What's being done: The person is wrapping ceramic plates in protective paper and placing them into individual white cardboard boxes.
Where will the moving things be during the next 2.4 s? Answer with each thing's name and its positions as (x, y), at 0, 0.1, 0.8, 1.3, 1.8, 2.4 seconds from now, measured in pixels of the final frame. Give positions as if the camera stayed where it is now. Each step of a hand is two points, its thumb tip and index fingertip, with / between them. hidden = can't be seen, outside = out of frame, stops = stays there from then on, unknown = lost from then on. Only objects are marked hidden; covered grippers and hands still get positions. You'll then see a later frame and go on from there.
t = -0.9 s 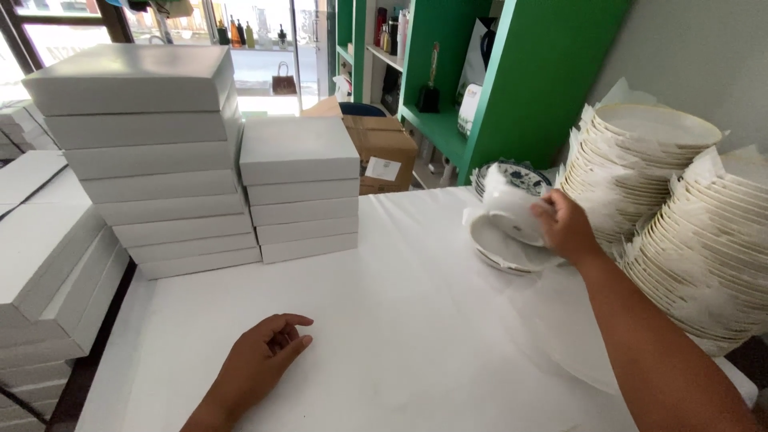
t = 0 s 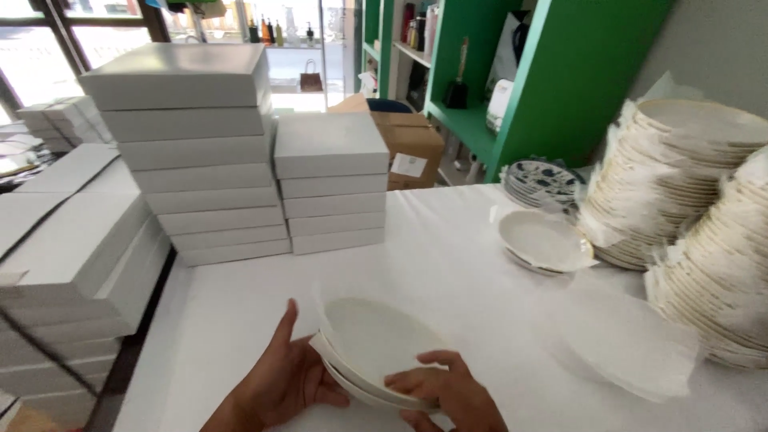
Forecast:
yellow-rimmed white plates with paper between them: (379, 354) (377, 359) (361, 391) (363, 392) stops
thin white protective paper sheet: (379, 342) (377, 347) (358, 375) (540, 330) (621, 327) (621, 327)
left hand: (293, 301)/(369, 345) (301, 303)/(358, 335) (322, 358)/(333, 360) (314, 357)/(321, 372) (319, 358)/(325, 359) (322, 337)/(309, 354)
right hand: (413, 403)/(399, 385) (408, 415)/(397, 394) (397, 405)/(412, 348) (551, 303)/(545, 304) (665, 326)/(690, 307) (429, 379)/(454, 387)

